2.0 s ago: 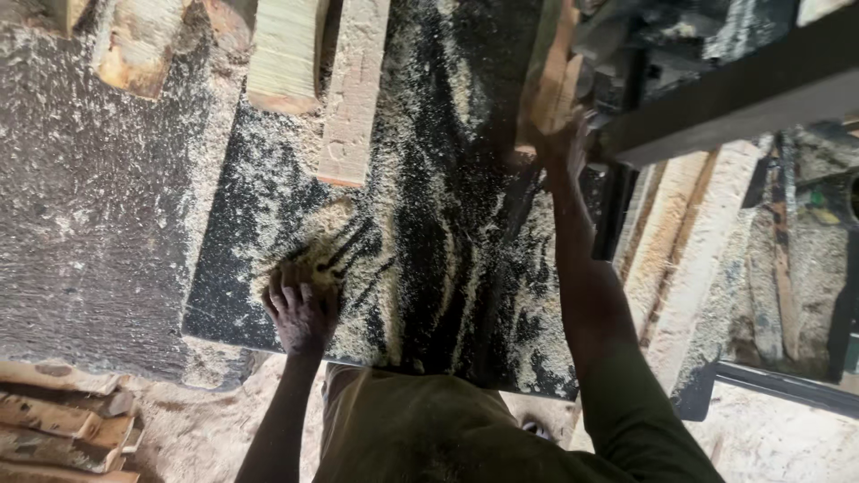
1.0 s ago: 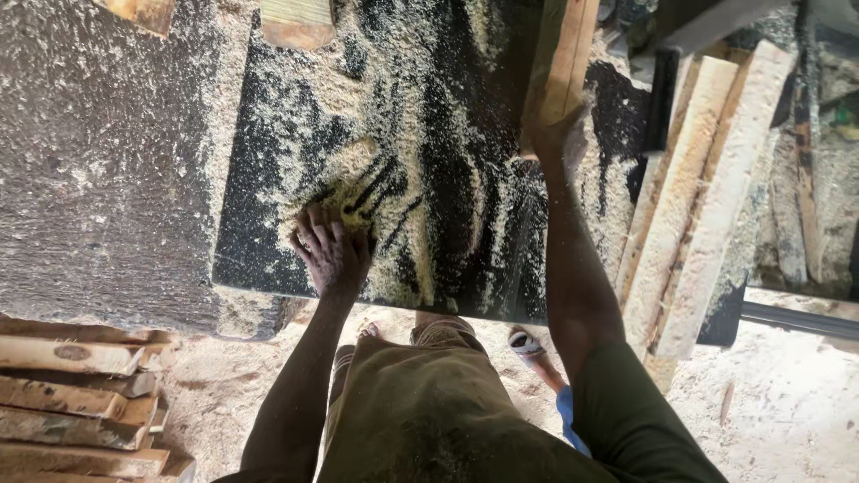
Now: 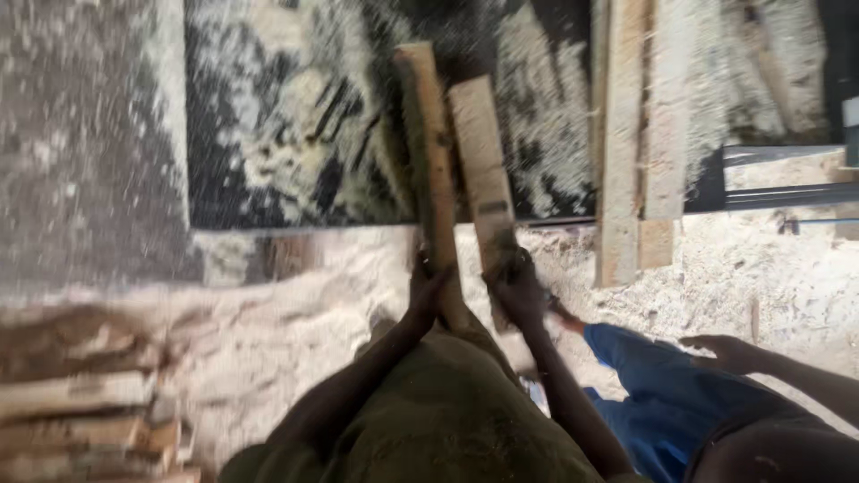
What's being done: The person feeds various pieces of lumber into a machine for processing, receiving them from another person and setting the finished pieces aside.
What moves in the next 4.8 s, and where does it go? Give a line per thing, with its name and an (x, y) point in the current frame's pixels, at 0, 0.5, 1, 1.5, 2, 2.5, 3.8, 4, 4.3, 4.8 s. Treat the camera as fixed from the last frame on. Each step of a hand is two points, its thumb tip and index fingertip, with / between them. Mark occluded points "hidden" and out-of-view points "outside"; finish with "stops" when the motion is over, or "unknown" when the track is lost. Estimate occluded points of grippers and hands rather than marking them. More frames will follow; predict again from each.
pinkish sawn plank: (483, 188) (616, 81) (621, 62) stops
narrow reddish offcut: (429, 174) outside outside outside hidden hidden hidden hidden hidden hidden
brown bark-faced plank: hidden hidden outside outside outside outside (477, 229) (515, 195) (636, 74) (638, 68)
left hand: (452, 268)/(437, 251) (398, 82)/(347, 52) (351, 174)/(316, 150) (355, 180)/(316, 153) (354, 169)/(316, 145) (354, 170)/(314, 146) (498, 256)/(490, 248) (548, 219)/(533, 206) (622, 134)/(592, 83) (335, 209)/(308, 191)
right hand: (487, 275)/(512, 255) (580, 174)/(633, 149) (554, 111)/(586, 75) outside outside (482, 32)/(505, 30) (517, 350)/(545, 308) (532, 329)/(562, 293) (614, 191)/(666, 171) (509, 146)/(540, 100)

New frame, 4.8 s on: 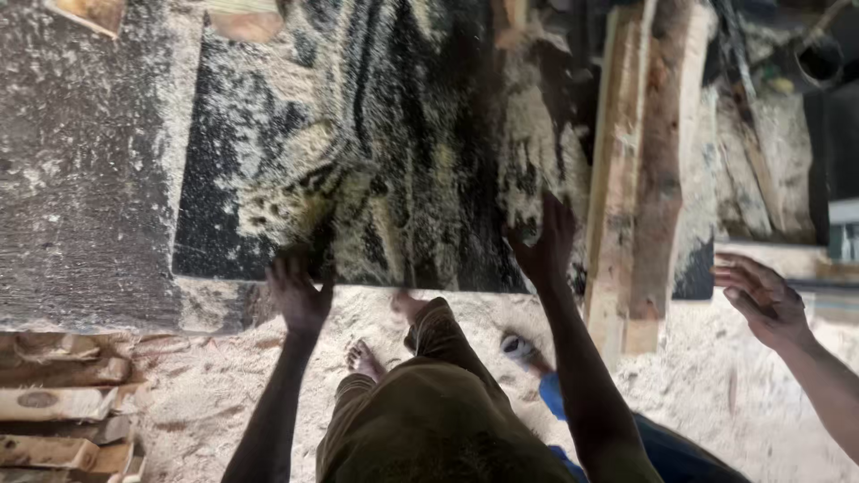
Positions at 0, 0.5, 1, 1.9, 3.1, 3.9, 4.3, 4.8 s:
knotty tan plank: (513, 24) (516, 9) (524, 10) (464, 205) (650, 159) (644, 145) stops
thin wood slab: hidden (503, 26) (507, 18) (436, 196) (439, 252) (740, 191) (729, 195) (729, 195)
curved bark-edged timber: (246, 19) (246, 19) (246, 19) (246, 19) (246, 19) (246, 19) (246, 19) (467, 0)
left hand: (329, 267)/(306, 247) (318, 257)/(281, 241) (325, 261)/(288, 245) (421, 294)/(397, 269) (408, 345)/(395, 321) (345, 258)/(328, 236) (277, 245)/(238, 243) (281, 254)/(250, 260)
right hand: (511, 228)/(546, 193) (501, 34)/(528, 32) (510, 42)/(537, 44) (470, 301)/(489, 286) (590, 238)/(631, 216) (730, 209)/(789, 178) (479, 109)/(515, 74) (470, 39)/(520, 16)

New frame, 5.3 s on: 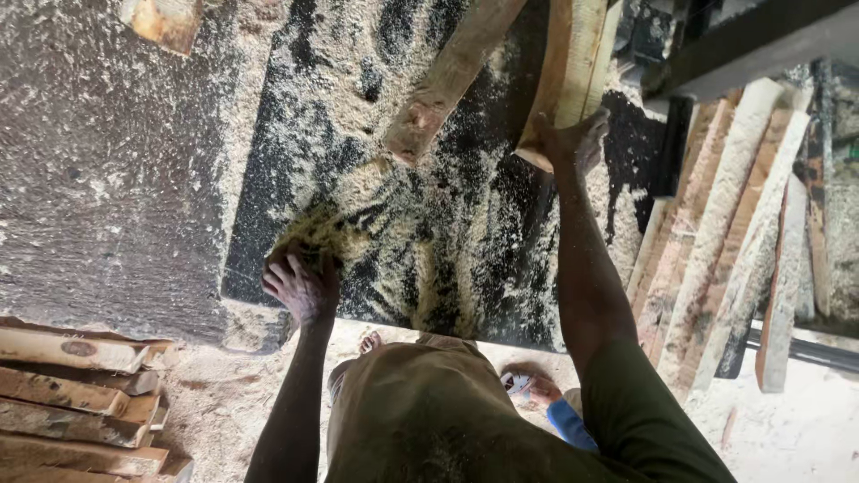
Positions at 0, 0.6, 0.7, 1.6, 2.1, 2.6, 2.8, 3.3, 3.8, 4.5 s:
curved bark-edged timber: (558, 83) (548, 108) (549, 109) (486, 242) (421, 66) (418, 39) stops
wide yellow plank: (596, 74) (585, 110) (586, 113) (529, 302) (556, 332) (741, 227) (727, 215) (722, 237) stops
long pale plank with knot: hidden hidden hidden hidden hidden hidden hidden (569, 93) (571, 107) (535, 225)
curved tapered pale offcut: hidden hidden hidden hidden (587, 138) (587, 138) (587, 138) (587, 138) (551, 130) (512, 260)
left hand: (327, 252)/(291, 244) (330, 239)/(288, 233) (330, 234)/(287, 227) (482, 400)/(494, 377) (447, 153)/(420, 108) (386, 256)/(370, 225) (382, 257)/(360, 226) (379, 272)/(359, 241) (388, 266)/(365, 232) (393, 258)/(365, 228)
right hand: (540, 121)/(608, 108) (521, 175)/(586, 163) (522, 180)/(583, 168) (522, 375)/(537, 364) (513, 385)/(570, 355) (664, 263)/(719, 248) (665, 257)/(721, 240) (534, 158)/(602, 132) (550, 113)/(577, 115) (494, 271)/(535, 260)

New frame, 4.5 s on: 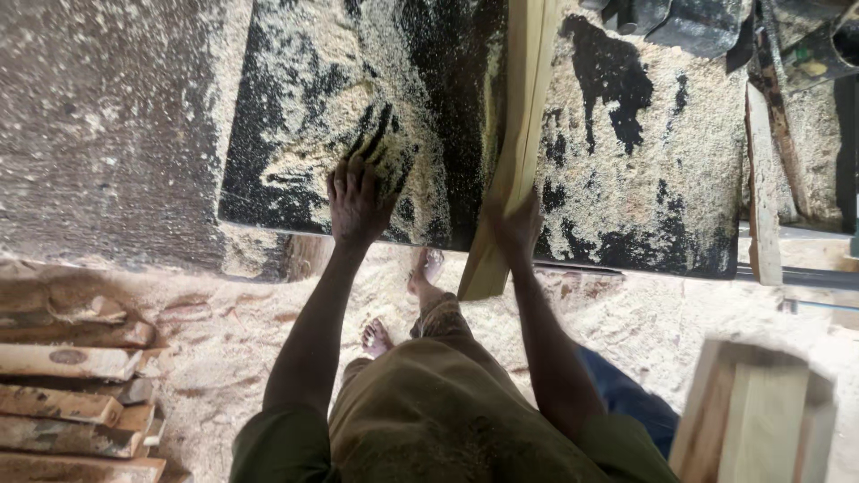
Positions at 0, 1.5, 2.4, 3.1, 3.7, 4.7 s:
curved bark-edged timber: outside outside outside outside outside (461, 172)
long pale plank with knot: (521, 148) (698, 114) (685, 141) stops
curved tapered pale offcut: (503, 154) (381, 11) stops
short yellow plank: hidden hidden outside outside (552, 4) (514, 221)
left hand: (396, 191)/(368, 163) (421, 207)/(401, 172) (523, 50)/(507, 26) (542, 36)/outside (542, 99)/(510, 58) (493, 283)/(462, 265)
right hand: (490, 200)/(527, 190) (627, 231)/(681, 219) (536, 97)/(566, 73) (525, 87)/(556, 65) (506, 130)/(539, 120) (511, 320)/(528, 303)

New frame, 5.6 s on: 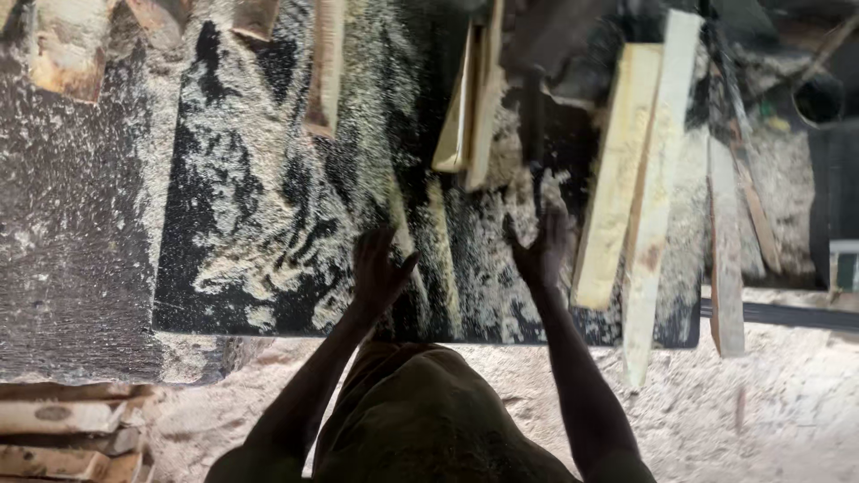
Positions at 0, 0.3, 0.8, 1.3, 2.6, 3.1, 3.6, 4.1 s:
curved tapered pale offcut: (456, 107) (453, 100) (450, 102) (450, 102) (431, 141) (547, 300) (679, 147) (715, 202)
long pale strip: (486, 94) (488, 115) (494, 101) (480, 199) (630, 212) stops
left hand: (420, 254)/(396, 226) (492, 152)/(463, 122) (492, 190)/(479, 151) (478, 328)/(458, 298) (444, 189)/(412, 141) (502, 382)/(493, 318) (422, 360)/(411, 321) (474, 145)/(456, 122)
right hand: (506, 227)/(551, 198) (470, 190)/(497, 168) (470, 227)/(484, 218) (451, 350)/(459, 347) (456, 269)/(480, 241) (539, 362)/(517, 328) (665, 201)/(695, 181) (499, 135)/(521, 120)

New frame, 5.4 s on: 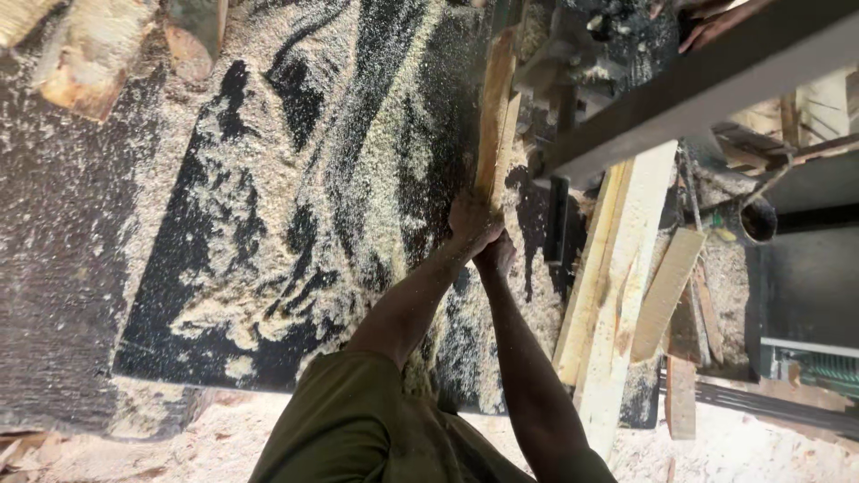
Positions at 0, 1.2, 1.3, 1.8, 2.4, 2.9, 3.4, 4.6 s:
rough yellow plank: (507, 134) (481, 330) (501, 306) (584, 249) stops
pointed thin slab: (491, 118) (434, 349) (432, 353) (483, 343) (707, 339) (667, 291) stops
narrow brown strip: hidden hidden hidden hidden hidden (521, 134) (503, 73) (477, 209)
left hand: (504, 211)/(474, 187) (395, 422)/(393, 418) (386, 426)/(383, 422) (441, 437)/(424, 387) (434, 456)/(423, 411) (449, 322)/(439, 287) (522, 152)/(489, 134) (482, 307)/(456, 268)
right hand: (475, 229)/(494, 227) (450, 422)/(500, 392) (467, 396)/(507, 374) (467, 352)/(489, 317) (607, 375)/(651, 354) (563, 276)/(586, 262) (482, 180)/(500, 170) (453, 328)/(466, 320)

